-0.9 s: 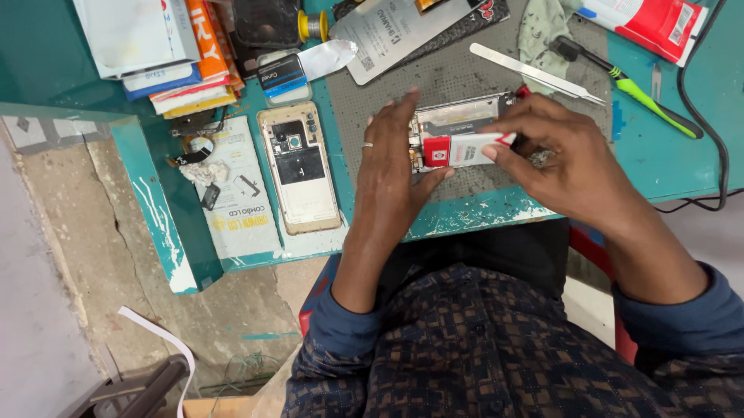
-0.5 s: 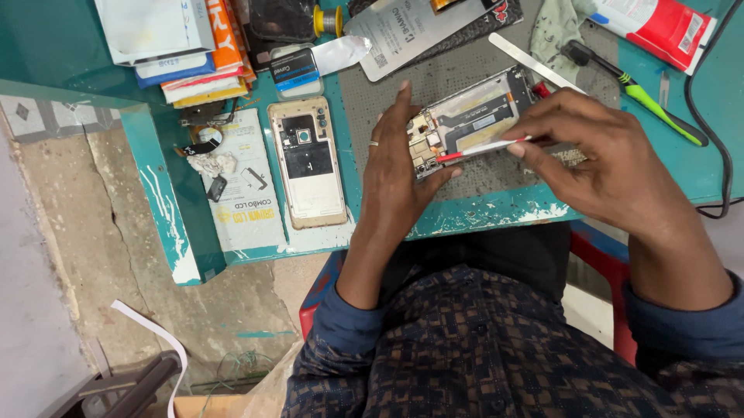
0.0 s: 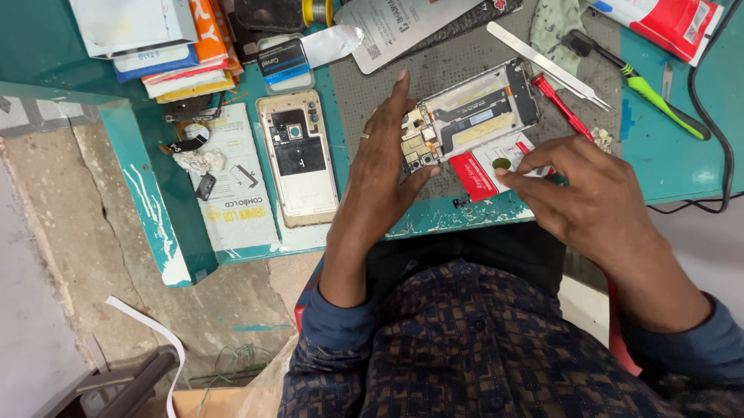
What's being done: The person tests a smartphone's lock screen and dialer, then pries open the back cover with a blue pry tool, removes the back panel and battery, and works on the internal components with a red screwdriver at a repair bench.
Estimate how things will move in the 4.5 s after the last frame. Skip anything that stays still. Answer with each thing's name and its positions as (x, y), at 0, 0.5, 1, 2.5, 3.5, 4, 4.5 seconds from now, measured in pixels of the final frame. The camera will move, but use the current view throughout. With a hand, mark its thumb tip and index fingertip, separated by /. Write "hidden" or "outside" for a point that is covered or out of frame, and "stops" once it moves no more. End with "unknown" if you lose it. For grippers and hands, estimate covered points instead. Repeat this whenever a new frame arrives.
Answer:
red and white phone battery: (495, 166) (513, 169) (526, 75) (421, 15) stops
opened smartphone chassis: (467, 116) (469, 116) (466, 125) (453, 127) (441, 134) stops
red screwdriver: (564, 108) (564, 108) hidden (550, 103) (557, 120) (550, 123) (526, 115)
left hand: (443, 170)/(404, 75) (440, 171)/(405, 76) (435, 172)/(409, 80) (468, 160)/(462, 148) (468, 180)/(482, 153) stops
right hand: (525, 195)/(503, 179) (529, 190)/(530, 189) (567, 102)/(555, 92) (566, 129)/(567, 122) (525, 129)/(606, 106) (517, 130)/(588, 103) (509, 115)/(537, 97)

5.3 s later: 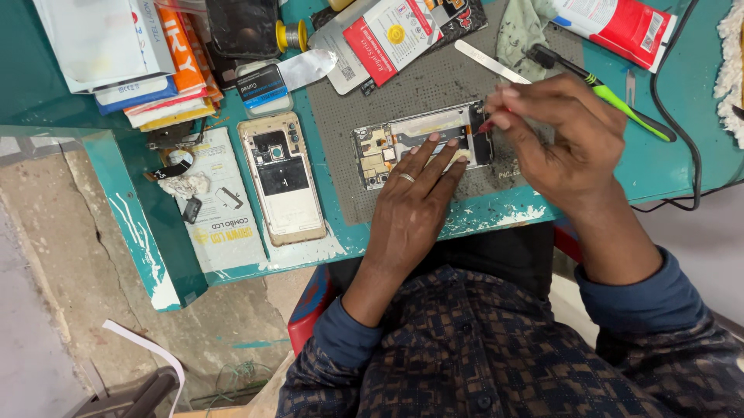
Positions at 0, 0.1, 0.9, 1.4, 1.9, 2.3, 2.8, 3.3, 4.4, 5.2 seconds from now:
red screwdriver: (492, 121) (493, 119) (494, 128) (498, 125) (494, 122) (494, 120) (493, 128) (493, 127) (496, 123) (503, 111)
right hand: (488, 115)/(507, 100) (489, 119)/(508, 104) (491, 124)/(506, 108) (495, 121)/(509, 106) (493, 118)/(509, 98) (495, 123)/(503, 107) (489, 125)/(503, 107) (488, 134)/(505, 114) (500, 116)/(507, 92) (505, 113)/(516, 79)

